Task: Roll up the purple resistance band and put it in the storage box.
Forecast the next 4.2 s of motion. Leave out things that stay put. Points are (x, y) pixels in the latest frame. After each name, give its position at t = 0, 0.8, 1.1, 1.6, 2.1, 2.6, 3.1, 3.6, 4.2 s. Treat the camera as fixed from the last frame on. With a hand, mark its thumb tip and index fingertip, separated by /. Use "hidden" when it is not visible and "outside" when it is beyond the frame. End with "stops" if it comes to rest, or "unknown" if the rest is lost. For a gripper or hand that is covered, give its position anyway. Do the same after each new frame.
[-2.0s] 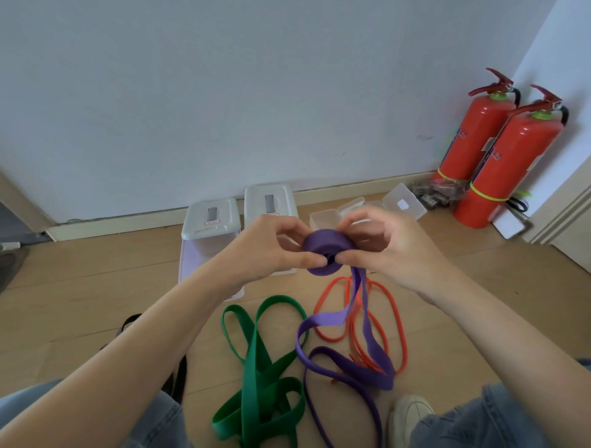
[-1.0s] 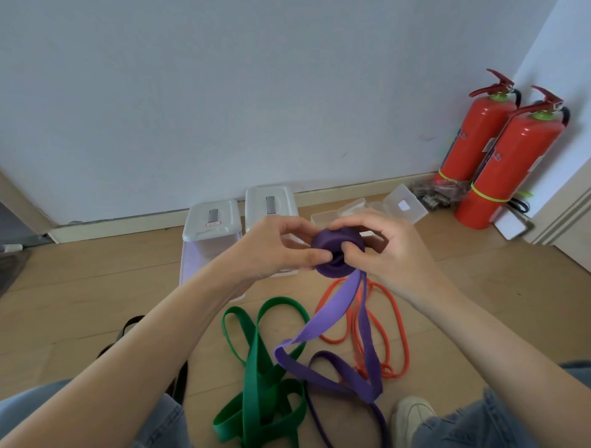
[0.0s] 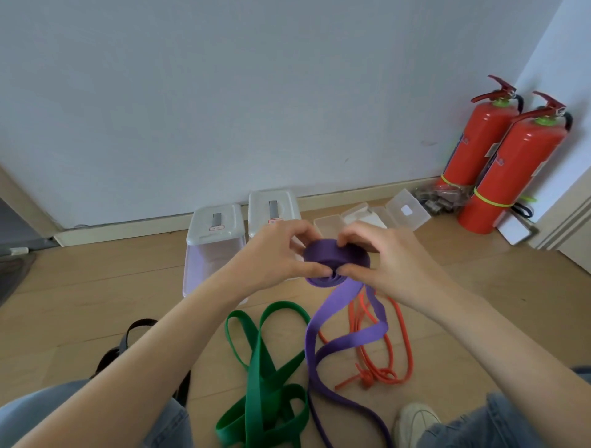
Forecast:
purple resistance band: (336, 261) (341, 233) (332, 237) (335, 258) (329, 227) (334, 253) (328, 260) (334, 240) (329, 228)
left hand: (331, 273)/(328, 250) (331, 240)/(328, 199) (331, 242)/(332, 220) (331, 259)/(334, 236) (310, 223)/(319, 214) (327, 246)/(328, 229) (328, 264)/(331, 244) (316, 240)/(322, 212) (317, 238)/(317, 212)
right hand: (336, 271)/(337, 251) (347, 226)/(343, 202) (338, 237)/(345, 196) (332, 256)/(328, 232) (344, 241)/(358, 216) (340, 253)/(350, 221) (331, 260)/(335, 234) (347, 232)/(346, 205) (346, 234)/(354, 209)

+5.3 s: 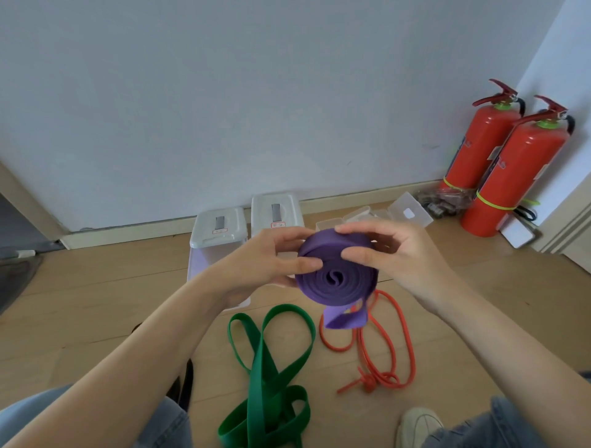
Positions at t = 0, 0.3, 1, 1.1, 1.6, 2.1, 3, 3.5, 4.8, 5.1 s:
purple resistance band: (336, 269) (328, 241) (330, 251) (329, 257) (327, 268) (323, 292) (309, 268) (317, 300) (353, 251) (378, 248)
left hand: (324, 264)/(330, 239) (310, 236)/(320, 225) (306, 238)/(315, 234) (308, 248)/(315, 244) (307, 258)/(315, 236) (310, 268)/(315, 252) (289, 247)/(303, 246) (309, 271)/(315, 257) (354, 249)/(349, 238) (348, 242)/(350, 241)
right hand: (343, 254)/(337, 227) (349, 233)/(354, 218) (350, 245)/(356, 227) (345, 247)/(355, 240) (341, 264)/(341, 236) (338, 275)/(342, 247) (316, 271)/(315, 238) (326, 310)/(318, 258) (346, 266)/(362, 241) (369, 261)/(383, 243)

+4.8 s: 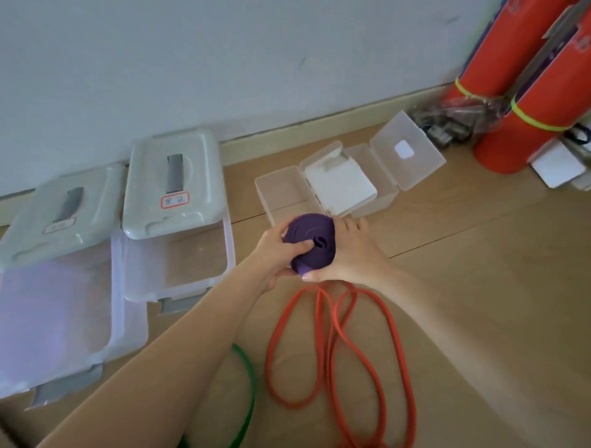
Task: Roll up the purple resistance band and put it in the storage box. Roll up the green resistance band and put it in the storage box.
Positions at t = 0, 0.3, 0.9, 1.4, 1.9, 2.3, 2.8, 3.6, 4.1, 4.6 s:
purple resistance band: (311, 244) (357, 229) (185, 262) (144, 283) (32, 321) (69, 319) (33, 346) stops
green resistance band: (248, 388) (248, 388) (248, 388) (248, 388) (248, 388) (248, 388) (248, 388) (224, 431) (157, 445) (172, 352)
left hand: (313, 242)/(304, 216) (303, 225)/(306, 220) (133, 286)/(139, 263) (131, 324)/(134, 291) outside outside outside outside unknown
right hand: (299, 277)/(328, 218) (340, 258)/(365, 216) (179, 300)/(197, 240) (141, 317)/(167, 264) (36, 363)/(75, 287) (73, 350)/(96, 278) (83, 337)/(93, 304) (227, 409)/(246, 393) unknown

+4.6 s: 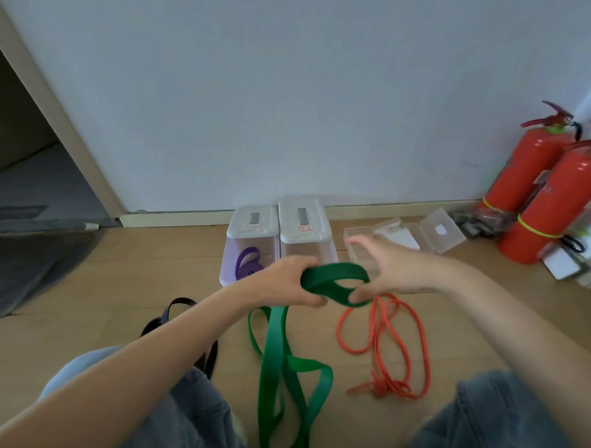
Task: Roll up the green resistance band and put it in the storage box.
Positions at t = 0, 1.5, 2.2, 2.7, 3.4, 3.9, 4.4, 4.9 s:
green resistance band: (309, 282) (307, 173) (332, 243) (310, 244) (317, 174) (318, 272) (329, 218) (341, 235)
left hand: (327, 300)/(324, 285) (287, 218)/(265, 223) (320, 302)/(323, 287) (312, 258)/(305, 257) (279, 213)/(282, 218) (312, 283)/(309, 284) (310, 251)/(317, 239) (318, 274)/(328, 278)
right hand: (348, 304)/(340, 249) (371, 219)/(379, 218) (331, 253)/(332, 245) (334, 283)/(327, 244) (357, 220)/(364, 222) (316, 296)/(325, 292) (331, 249)/(332, 243) (339, 248)/(334, 245)

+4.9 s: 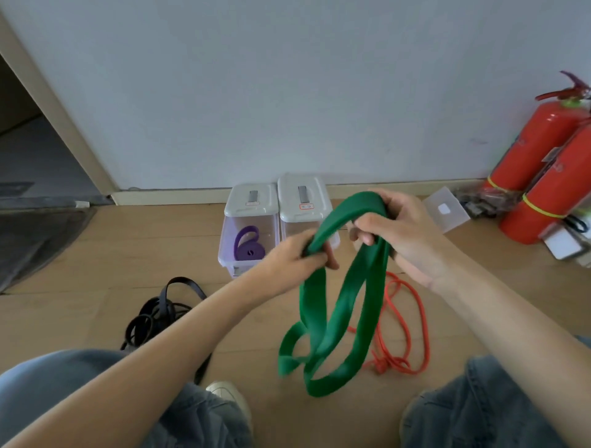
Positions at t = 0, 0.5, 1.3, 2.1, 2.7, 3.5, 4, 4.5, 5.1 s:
green resistance band: (351, 211) (329, 254) (324, 233) (309, 237) (320, 246) (317, 264) (332, 225) (357, 222) (337, 270)
left hand: (326, 252)/(336, 256) (316, 275)/(316, 268) (314, 281)/(311, 265) (283, 244)/(298, 241) (297, 257)/(307, 257) (317, 267)/(315, 263) (277, 235)/(279, 230) (264, 208)/(276, 229) (333, 264)/(326, 230)
right hand: (352, 222)/(348, 220) (329, 273)/(346, 268) (333, 225)/(334, 199) (322, 272)/(310, 225) (306, 278)/(322, 241) (321, 279)/(302, 228) (372, 208)/(370, 206) (360, 221)/(353, 215) (350, 224)/(344, 210)

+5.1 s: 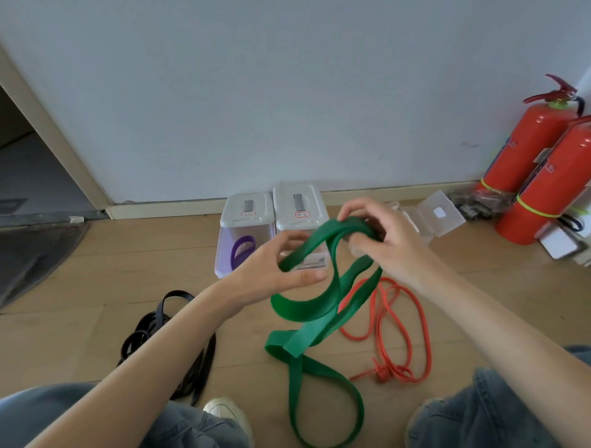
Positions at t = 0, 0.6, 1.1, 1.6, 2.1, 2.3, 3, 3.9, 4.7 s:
green resistance band: (332, 282) (351, 309) (362, 328) (356, 322) (360, 333) (353, 340) (344, 311) (322, 318) (298, 308)
left hand: (328, 276)/(320, 241) (277, 221)/(289, 209) (325, 269)/(321, 246) (313, 246)/(315, 258) (299, 239)/(293, 230) (301, 260)/(305, 248) (310, 245)/(319, 241) (306, 254)/(308, 243) (306, 238)/(307, 225)
right hand: (344, 235)/(337, 221) (338, 280)/(333, 259) (334, 246)/(311, 228) (323, 242)/(322, 236) (302, 271)/(303, 230) (311, 265)/(302, 241) (297, 273)/(314, 237) (310, 261)/(308, 231) (310, 247)/(324, 223)

